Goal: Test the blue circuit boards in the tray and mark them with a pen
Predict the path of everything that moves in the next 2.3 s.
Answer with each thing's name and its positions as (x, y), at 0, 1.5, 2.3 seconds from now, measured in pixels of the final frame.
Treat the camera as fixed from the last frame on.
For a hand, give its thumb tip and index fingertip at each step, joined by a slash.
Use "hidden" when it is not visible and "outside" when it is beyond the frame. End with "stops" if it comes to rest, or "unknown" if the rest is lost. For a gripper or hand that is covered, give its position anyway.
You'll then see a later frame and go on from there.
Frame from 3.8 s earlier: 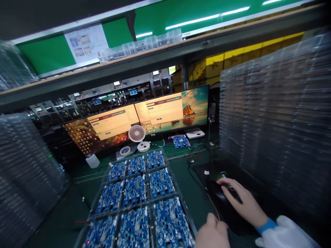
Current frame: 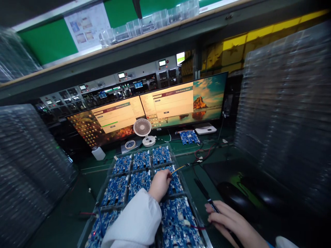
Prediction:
black marker pen: (211, 203) (231, 201) (223, 200)
red and black test cable: (201, 154) (170, 156) (167, 157)
left hand: (168, 179)/(171, 178) (156, 166)/(159, 165) (152, 169)/(155, 167)
right hand: (215, 219)/(208, 220) (222, 208)/(216, 199) (220, 211)/(212, 201)

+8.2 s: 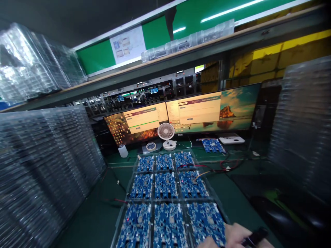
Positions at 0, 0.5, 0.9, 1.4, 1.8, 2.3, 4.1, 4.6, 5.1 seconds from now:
black marker pen: hidden (206, 203) (150, 209) (147, 212) (151, 208) (166, 208) hidden (246, 211) (225, 211)
red and black test cable: (119, 201) (119, 201) (119, 201) (119, 201) (119, 201) (119, 201) (126, 199) (128, 198) (143, 198)

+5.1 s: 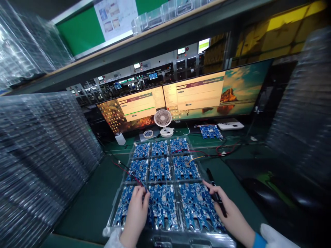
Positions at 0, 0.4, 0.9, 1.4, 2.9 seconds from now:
black marker pen: (216, 192) (208, 185) (208, 184) (208, 185) (166, 205)
red and black test cable: (138, 181) (140, 181) (141, 180) (141, 181) (127, 174)
left hand: (148, 191)/(149, 194) (150, 192)/(151, 195) (153, 194)/(154, 196) (157, 192)/(157, 197) (144, 181)/(145, 178)
right hand: (213, 200)/(210, 196) (204, 194)/(202, 189) (203, 192)/(200, 184) (203, 192)/(200, 185) (180, 233)/(168, 228)

